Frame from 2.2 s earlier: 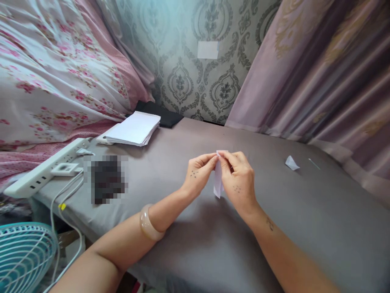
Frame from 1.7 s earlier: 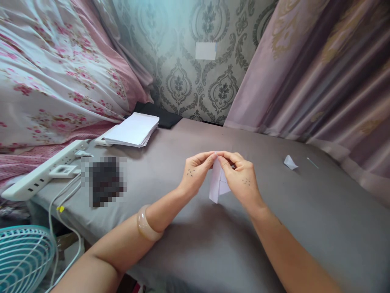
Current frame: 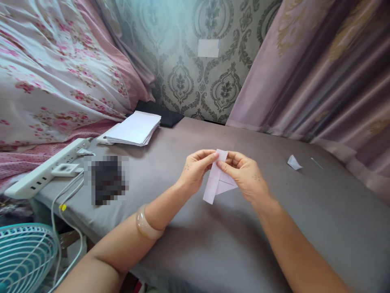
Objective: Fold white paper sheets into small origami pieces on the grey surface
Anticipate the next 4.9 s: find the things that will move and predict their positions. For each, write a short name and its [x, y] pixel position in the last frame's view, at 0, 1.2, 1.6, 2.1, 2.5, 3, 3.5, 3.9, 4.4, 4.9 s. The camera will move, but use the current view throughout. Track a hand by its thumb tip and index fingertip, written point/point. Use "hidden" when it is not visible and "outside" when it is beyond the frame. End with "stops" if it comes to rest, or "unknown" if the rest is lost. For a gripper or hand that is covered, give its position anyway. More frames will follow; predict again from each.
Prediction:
partly folded white origami paper: [218, 178] [212, 175] [212, 174] [212, 181] [216, 178] [217, 182] [219, 185] [219, 182] [212, 166] [214, 166]
left hand: [220, 153]/[218, 155] [216, 152]/[214, 154] [216, 151]/[217, 154] [219, 154]/[221, 155] [220, 154]/[219, 154] [221, 156]/[218, 160] [220, 157]/[218, 159] [220, 158]/[217, 161] [203, 148]/[200, 150] [202, 153]/[198, 153]
right hand: [217, 161]/[218, 155] [217, 164]/[212, 150] [219, 166]/[213, 150] [224, 167]/[215, 152] [222, 156]/[216, 158] [217, 160]/[214, 161] [217, 161]/[216, 166] [217, 160]/[217, 166] [208, 172]/[207, 171] [214, 176]/[216, 174]

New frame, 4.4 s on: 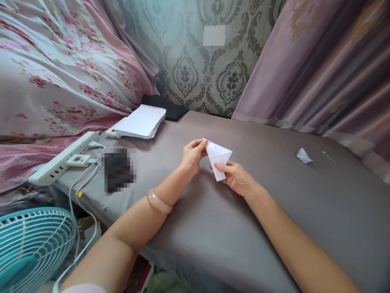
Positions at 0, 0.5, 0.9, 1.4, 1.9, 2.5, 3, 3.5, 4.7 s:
partly folded white origami paper: [218, 158] [220, 158] [233, 161] [238, 164] [250, 168] [263, 175] [266, 175] [263, 178] [244, 178]
left hand: [209, 140]/[206, 142] [208, 145]/[204, 145] [218, 153]/[215, 151] [220, 162]/[221, 157] [233, 167]/[230, 164] [250, 185]/[242, 185] [253, 187]/[244, 188] [256, 196]/[244, 196] [243, 163]/[241, 162]
right hand: [214, 163]/[213, 162] [220, 168]/[222, 166] [240, 173]/[241, 164] [253, 178]/[248, 172] [263, 169]/[261, 166] [270, 166]/[267, 164] [264, 170]/[261, 167] [264, 169]/[258, 168] [254, 176]/[247, 164]

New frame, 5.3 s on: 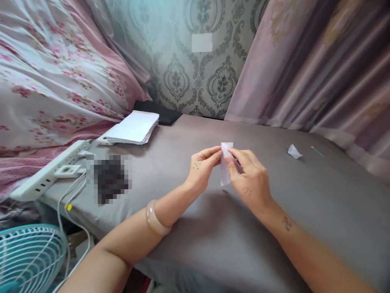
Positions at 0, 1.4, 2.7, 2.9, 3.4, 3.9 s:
partly folded white origami paper: [226, 164] [219, 169] [213, 160] stops
left hand: [225, 152]/[224, 149] [223, 150]/[224, 146] [216, 140]/[217, 137] stops
right hand: [229, 159]/[227, 150] [227, 150]/[221, 144] [218, 137]/[215, 139] stops

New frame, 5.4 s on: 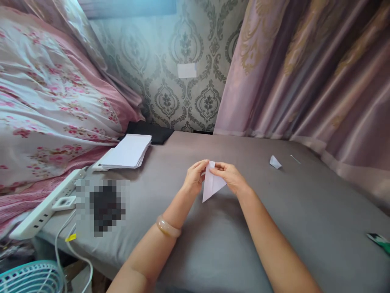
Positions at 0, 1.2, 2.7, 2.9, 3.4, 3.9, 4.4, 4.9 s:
partly folded white origami paper: [211, 181] [204, 182] [203, 181] [203, 181] [204, 182] [203, 183] [202, 180] [205, 179]
left hand: [210, 161]/[208, 162] [205, 164]/[203, 164] [204, 162]/[204, 163] [204, 162]/[204, 163] [205, 163]/[205, 164] [204, 163]/[204, 166] stops
right hand: [209, 168]/[210, 165] [207, 167]/[207, 166] [207, 167]/[203, 163] [207, 167]/[203, 163] [207, 165]/[205, 165] [205, 165]/[203, 167] [203, 166]/[204, 170] [204, 164]/[205, 163]

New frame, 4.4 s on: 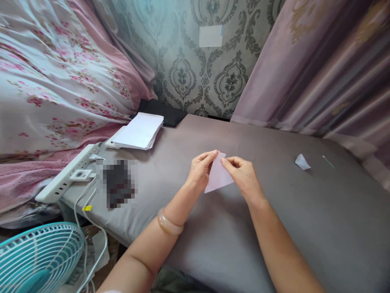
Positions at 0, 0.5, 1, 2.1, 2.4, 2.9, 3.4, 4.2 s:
partly folded white origami paper: [218, 174] [221, 174] [220, 176] [215, 178] [212, 178] [220, 185] [225, 192] [232, 197]
left hand: [219, 151]/[219, 154] [220, 154]/[219, 155] [220, 154]/[219, 156] [217, 157]/[216, 158] [216, 156]/[216, 158] [226, 163]/[224, 166] [235, 171]/[230, 172] [239, 174]/[234, 177]
right hand: [221, 159]/[221, 164] [223, 157]/[223, 155] [222, 158]/[222, 155] [219, 161]/[215, 155] [221, 164]/[215, 154] [232, 172]/[222, 165] [231, 173]/[228, 176] [234, 178]/[234, 182]

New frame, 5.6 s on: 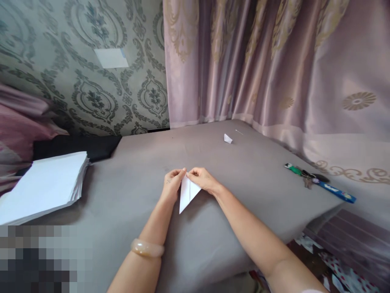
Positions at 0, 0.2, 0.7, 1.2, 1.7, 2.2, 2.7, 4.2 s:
partly folded white origami paper: [188, 191] [190, 194] [189, 185] [194, 174] [193, 174] [177, 168] [185, 172] [180, 173]
left hand: [188, 168]/[186, 174] [191, 170]/[187, 174] [182, 163]/[182, 168] [190, 167]/[190, 169] [194, 175]/[192, 174] [180, 174]/[181, 171] [182, 172]/[179, 168] [175, 168]/[177, 169]
right hand: [185, 174]/[189, 178] [187, 175]/[190, 179] [183, 169]/[185, 172] [192, 161]/[191, 164] [192, 161]/[190, 163] [183, 171]/[186, 159] [191, 169]/[186, 163] [195, 173]/[183, 162]

